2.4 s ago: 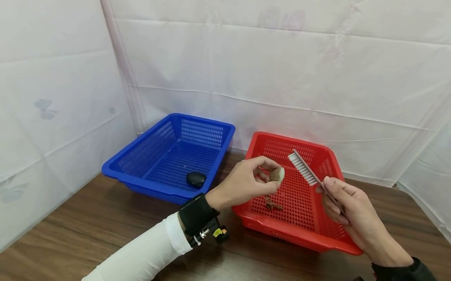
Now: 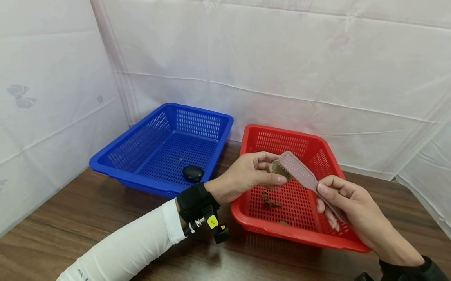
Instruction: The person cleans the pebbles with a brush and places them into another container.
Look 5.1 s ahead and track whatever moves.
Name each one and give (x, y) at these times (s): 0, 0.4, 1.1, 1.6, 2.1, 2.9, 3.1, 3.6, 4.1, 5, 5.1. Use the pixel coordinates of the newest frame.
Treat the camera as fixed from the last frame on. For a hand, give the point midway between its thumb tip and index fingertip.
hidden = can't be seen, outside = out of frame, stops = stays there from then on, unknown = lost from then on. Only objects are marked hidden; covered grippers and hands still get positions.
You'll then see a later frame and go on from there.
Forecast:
pink scrubbing brush: (312, 183) (314, 179) (311, 182) (313, 180) (315, 177) (313, 179) (314, 179) (325, 169) (312, 179) (310, 184) (310, 183)
right hand: (316, 193) (318, 190) (315, 191) (316, 190) (319, 187) (317, 189) (317, 188) (326, 182) (316, 188) stops

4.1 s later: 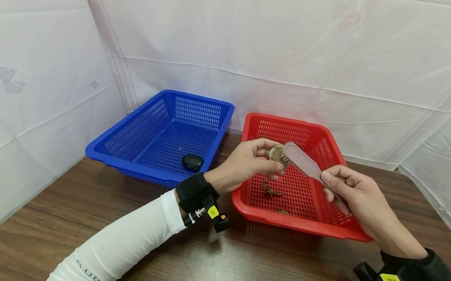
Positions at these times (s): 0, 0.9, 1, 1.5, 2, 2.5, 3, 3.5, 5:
pink scrubbing brush: (315, 171) (312, 175) (312, 175) (324, 162) (312, 174) (315, 171) (317, 169) (321, 167) (327, 162)
right hand: (318, 180) (320, 182) (317, 183) (325, 174) (315, 182) (318, 178) (321, 177) (324, 178) (327, 174)

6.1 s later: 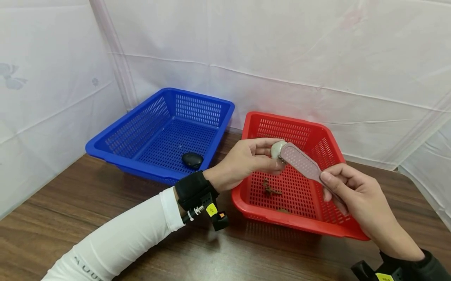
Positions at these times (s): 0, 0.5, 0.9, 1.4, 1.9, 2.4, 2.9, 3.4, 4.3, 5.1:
pink scrubbing brush: (314, 172) (328, 159) (316, 169) (320, 165) (322, 164) (323, 165) (320, 167) (329, 159) (316, 170) (314, 170)
right hand: (319, 180) (330, 172) (321, 177) (323, 175) (327, 175) (328, 175) (325, 177) (330, 172) (324, 176) (320, 179)

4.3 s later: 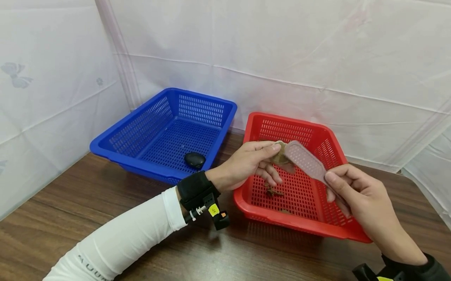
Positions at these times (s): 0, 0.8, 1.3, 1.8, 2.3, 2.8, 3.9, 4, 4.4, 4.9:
pink scrubbing brush: (318, 172) (316, 172) (329, 162) (324, 163) (318, 170) (314, 173) (319, 173) (313, 175) (320, 170) (317, 175)

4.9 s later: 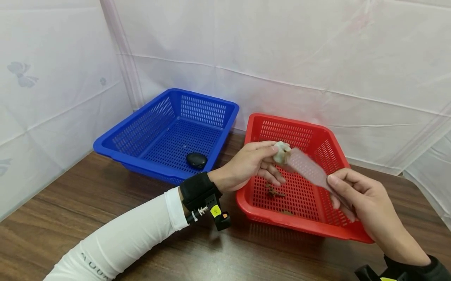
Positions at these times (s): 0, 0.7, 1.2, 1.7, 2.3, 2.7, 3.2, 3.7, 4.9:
pale green pebble: (281, 152) (282, 151) (278, 148) (279, 149) (281, 151) (285, 155) (286, 157) (286, 162) (286, 164)
pink scrubbing brush: (319, 176) (316, 178) (327, 165) (322, 169) (329, 163) (329, 165) (322, 170) (329, 165) (329, 165)
left hand: (280, 150) (280, 147) (275, 144) (274, 145) (275, 144) (279, 149) (284, 160) stops
right hand: (326, 184) (325, 183) (331, 176) (328, 178) (332, 176) (331, 177) (328, 180) (331, 178) (333, 178)

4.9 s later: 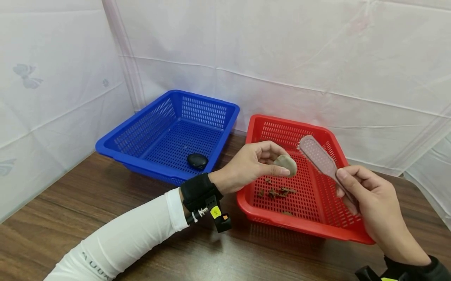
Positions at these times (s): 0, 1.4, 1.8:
left hand: (281, 165) (280, 159) (279, 154)

